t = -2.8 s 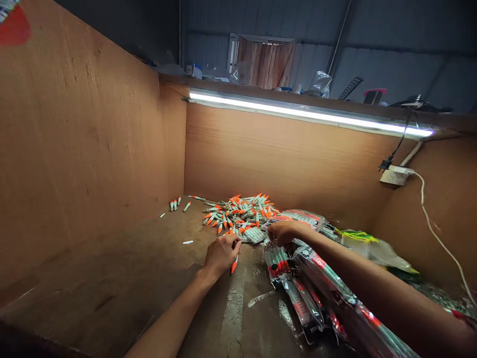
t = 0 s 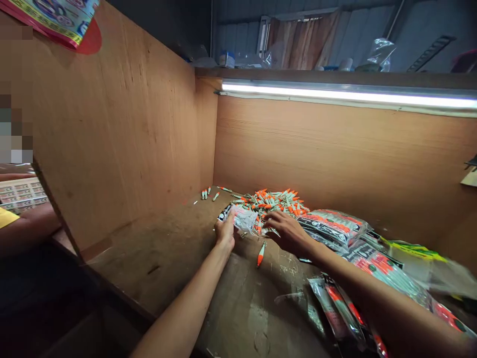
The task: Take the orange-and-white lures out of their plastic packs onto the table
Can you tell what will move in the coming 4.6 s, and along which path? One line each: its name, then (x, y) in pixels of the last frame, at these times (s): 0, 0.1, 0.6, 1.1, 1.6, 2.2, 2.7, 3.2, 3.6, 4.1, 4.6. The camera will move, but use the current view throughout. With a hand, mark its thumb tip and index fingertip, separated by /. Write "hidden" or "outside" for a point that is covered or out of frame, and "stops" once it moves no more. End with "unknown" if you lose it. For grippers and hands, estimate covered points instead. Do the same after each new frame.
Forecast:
small clear lure pack with black header: (241, 218) (237, 212) (257, 195) (293, 242) (294, 243) (295, 244) (295, 247) (285, 241) (275, 245) (284, 226) (267, 193)
small clear lure pack with black header: hidden hidden hidden hidden hidden (255, 223) (258, 221) (259, 219) (252, 221) (247, 212) (256, 172)
left hand: (236, 209)/(235, 212) (237, 208)/(236, 213) (249, 210)/(236, 197) (251, 212)/(248, 201) (255, 216)/(254, 209) (261, 218)/(259, 217) (261, 216)/(261, 211) (260, 216)/(259, 212) (255, 216)/(254, 217) (251, 211)/(250, 211) (241, 208)/(228, 198)
right hand: (267, 231)/(263, 228) (266, 220)/(262, 209) (266, 182)/(267, 185) (279, 223)/(282, 226) (287, 224)/(289, 222) (272, 227)/(271, 227) (276, 223)/(277, 225) (277, 223)/(277, 225) (265, 231)/(262, 230) (264, 205)/(261, 188) (263, 173)/(261, 175)

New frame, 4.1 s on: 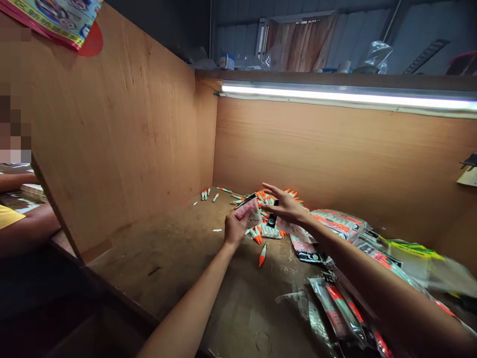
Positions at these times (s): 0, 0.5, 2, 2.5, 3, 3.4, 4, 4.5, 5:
small clear lure pack with black header: (285, 226) (268, 193) (218, 210) (200, 227) stops
small clear lure pack with black header: (248, 212) (257, 172) (223, 208) (214, 219) stops
small clear lure pack with black header: (270, 232) (270, 232) (270, 232) (270, 232) (269, 224) (269, 218) (261, 219) (271, 218) (276, 221)
left hand: (252, 211)/(251, 211) (242, 208)/(229, 198) (232, 209)/(222, 201) (235, 206)/(213, 194) (246, 211)/(233, 198) (257, 219)/(259, 223) (260, 217)/(260, 217) (264, 220)/(265, 216) (265, 225)/(266, 218)
right hand: (265, 205)/(261, 188) (263, 173)/(261, 175) (267, 216)/(266, 213) (277, 233)/(265, 214) (271, 226)/(268, 220) (276, 210)/(276, 212) (277, 228)/(276, 229) (283, 224)/(285, 229) (285, 228)/(284, 231)

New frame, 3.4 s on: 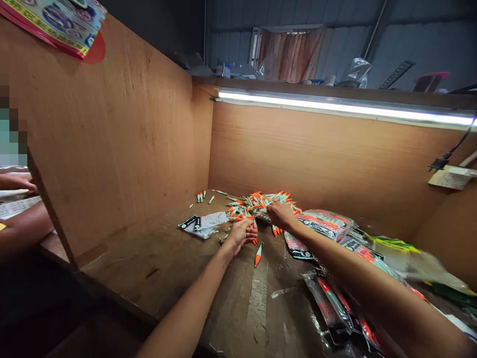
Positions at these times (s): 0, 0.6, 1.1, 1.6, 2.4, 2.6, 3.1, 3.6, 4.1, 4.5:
small clear lure pack with black header: (264, 217) (255, 217) (263, 217) (268, 219) (276, 220) (270, 229) (258, 217) (248, 212) (253, 185) (253, 188)
left hand: (253, 220)/(254, 224) (255, 217)/(256, 217) (260, 220)/(260, 216) (261, 225)/(261, 218) (262, 225)/(263, 226) (262, 223)/(262, 229) (260, 219)/(255, 217) (251, 217)/(247, 218) (234, 209)/(223, 199) (245, 214)/(237, 198)
right hand: (270, 211)/(270, 213) (271, 228)/(271, 229) (277, 224)/(279, 228) (278, 227)/(278, 230) (284, 226)/(283, 231) (277, 235)/(276, 241) (272, 226)/(275, 222) (271, 204)/(270, 195) (268, 176)/(265, 178) (262, 183)/(263, 185)

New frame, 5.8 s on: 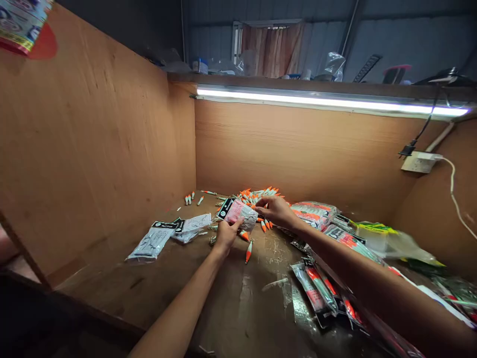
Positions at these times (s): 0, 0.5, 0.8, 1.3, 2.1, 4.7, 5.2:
small clear lure pack with black header: (239, 214) (242, 218) (242, 223) (237, 213) (257, 177) hidden hidden
long plastic bundle of lure packs: (361, 264) (361, 264) (361, 264) (361, 264) (361, 264) (417, 293) (422, 295)
left hand: (245, 218)/(244, 223) (243, 215)/(245, 217) (241, 217)/(242, 218) (243, 215)/(242, 221) (203, 233)/(189, 219) (339, 252)/(329, 261) (315, 244)/(305, 257)
right hand: (253, 211)/(255, 214) (259, 220)/(260, 224) (251, 232)/(247, 225) (252, 209)/(248, 195) (263, 174)/(262, 175) unknown

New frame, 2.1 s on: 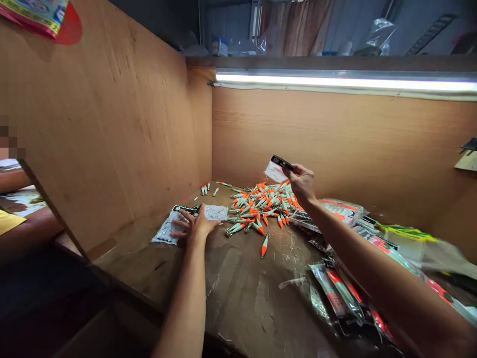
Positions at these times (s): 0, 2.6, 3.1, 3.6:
long plastic bundle of lure packs: (395, 265) outside outside outside
left hand: (220, 222)/(206, 208) (375, 259)/(359, 267) (342, 246)/(328, 258) (323, 223)/(326, 231)

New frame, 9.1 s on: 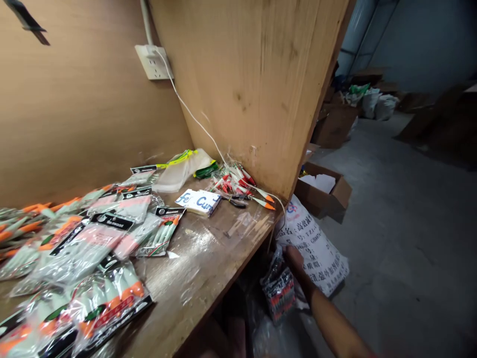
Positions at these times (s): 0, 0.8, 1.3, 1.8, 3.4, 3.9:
white printed woven sack: (315, 249) (309, 245) (305, 243) (288, 267) hidden hidden

